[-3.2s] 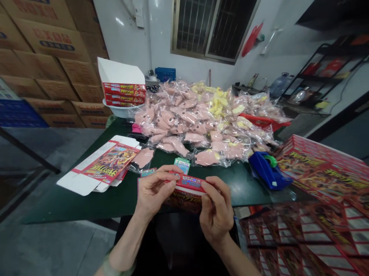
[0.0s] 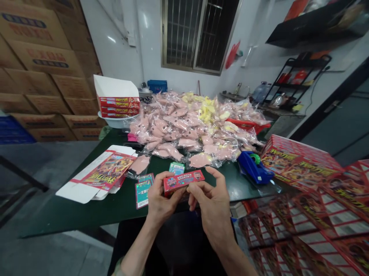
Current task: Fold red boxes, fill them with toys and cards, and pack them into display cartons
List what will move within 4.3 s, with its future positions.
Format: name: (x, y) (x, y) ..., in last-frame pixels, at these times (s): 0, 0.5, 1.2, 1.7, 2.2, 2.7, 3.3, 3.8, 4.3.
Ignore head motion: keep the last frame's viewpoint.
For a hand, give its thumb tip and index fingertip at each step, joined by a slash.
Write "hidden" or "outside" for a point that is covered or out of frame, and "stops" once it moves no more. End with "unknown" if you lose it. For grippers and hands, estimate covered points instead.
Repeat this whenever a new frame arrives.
red printed toy box: (183, 184) (184, 186) (185, 188) (190, 200) (241, 197) (300, 157) (292, 157) (287, 155) (282, 150)
left hand: (184, 187)/(173, 177) (183, 189)/(173, 179) (184, 192)/(178, 181) (188, 183)/(179, 163) (230, 184)/(221, 168) (253, 174)/(261, 169) (282, 152)/(296, 139) (280, 149)/(289, 150) (274, 146)/(284, 142)
right hand: (192, 184)/(206, 170) (188, 180)/(202, 176) (188, 183)/(197, 183) (207, 197)/(207, 180) (261, 192)/(255, 173) (329, 165)/(335, 155) (306, 161)/(306, 150) (294, 160)/(296, 150) (296, 157)/(306, 144)

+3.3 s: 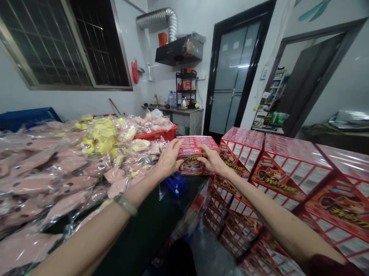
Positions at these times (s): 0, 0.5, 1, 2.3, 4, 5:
red printed toy box: (191, 161) (188, 160) (183, 157) (177, 135) hidden hidden
left hand: (182, 160)/(185, 144) (180, 158)/(187, 155) (177, 156)/(182, 149) (172, 138)/(176, 133) unknown
right hand: (200, 159)/(197, 149) (194, 162)/(192, 152) (193, 159)/(194, 144) (190, 153)/(189, 149) (94, 194)/(102, 192) unknown

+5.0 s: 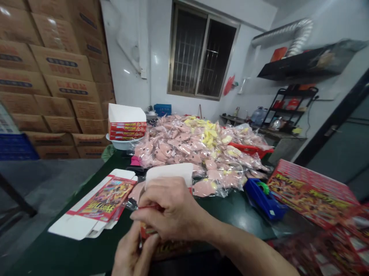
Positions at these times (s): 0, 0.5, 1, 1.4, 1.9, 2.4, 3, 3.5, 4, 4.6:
red printed toy box: (164, 215) (189, 208) (192, 214) (190, 204) (197, 211) (199, 210) (202, 213) (202, 212) (201, 211) (202, 209)
left hand: (151, 231)/(153, 225) (182, 212)/(182, 207) (182, 216)/(170, 193) (179, 201)/(173, 185) (178, 197)/(179, 193) (180, 202)/(189, 203) (192, 205)/(195, 208) (187, 209)/(195, 206) (189, 210)/(197, 206) (196, 203)/(202, 202)
right hand: (129, 209)/(147, 217) (210, 195)/(216, 188) (211, 201)/(205, 193) (207, 194)/(201, 188) (215, 199)/(211, 196) (219, 202)/(213, 199) (217, 206)/(211, 204) (216, 208)/(220, 196) (215, 212)/(215, 203) (210, 218)/(205, 206)

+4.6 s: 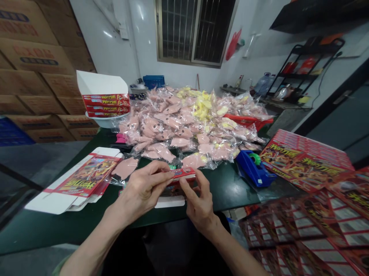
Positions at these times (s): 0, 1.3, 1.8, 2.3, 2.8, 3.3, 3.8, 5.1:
red printed toy box: (178, 184) (174, 180) (172, 182) (173, 182) (172, 183) (169, 185) (170, 186) (167, 182)
left hand: (169, 178)/(177, 177) (165, 179)/(166, 171) (166, 180)/(166, 173) (166, 179)/(167, 172) (166, 180)/(160, 165) (167, 183)/(161, 168) (165, 185)/(173, 172) (168, 194)/(162, 167)
right hand: (190, 190)/(181, 180) (269, 158)/(269, 159) (273, 171)/(271, 170) (273, 177)/(273, 179) (185, 187)/(203, 161) (175, 179)/(186, 164) (173, 181)/(186, 167) (178, 174)/(164, 154)

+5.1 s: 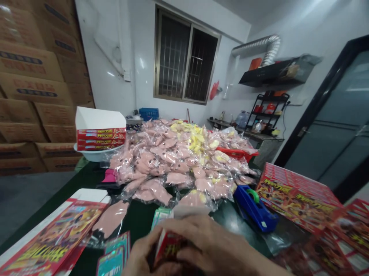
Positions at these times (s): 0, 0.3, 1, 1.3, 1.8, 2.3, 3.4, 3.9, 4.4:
red printed toy box: (173, 244) (185, 218) (182, 271) outside outside (185, 275) hidden hidden hidden
yellow toy in clear bag: hidden (203, 140) (225, 151) (205, 219) (203, 241) (187, 259) hidden hidden hidden
teal card with red border: (111, 264) (111, 264) (111, 264) (111, 264) (111, 264) (111, 264) outside (168, 218) hidden
green and blue card: (161, 219) (161, 219) (161, 219) (161, 219) (161, 219) (161, 219) (161, 219) (161, 219) (162, 227)
left hand: (173, 261)/(163, 218) (158, 206)/(156, 186) unknown
right hand: (187, 232)/(171, 206) (204, 145)/(204, 139) (238, 144)/(237, 149) (221, 190)/(222, 198) (212, 249)/(207, 222) (207, 270)/(197, 251) outside (171, 228)/(161, 230) (165, 242)/(167, 238)

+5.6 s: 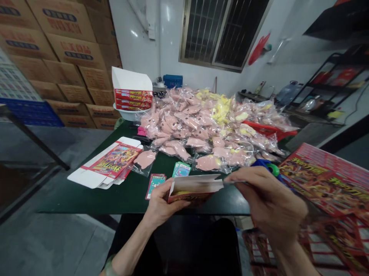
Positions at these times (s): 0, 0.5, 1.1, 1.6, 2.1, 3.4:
left hand: (190, 201)/(187, 186) (185, 198)/(174, 173) (180, 181)/(184, 179) (178, 175)/(173, 158) (180, 186)/(180, 181) (181, 187)/(184, 188)
right hand: (240, 183)/(237, 179) (193, 203)/(196, 184) (210, 188)/(215, 176) (212, 187)/(218, 170) (211, 195)/(211, 184) (208, 197)/(207, 192)

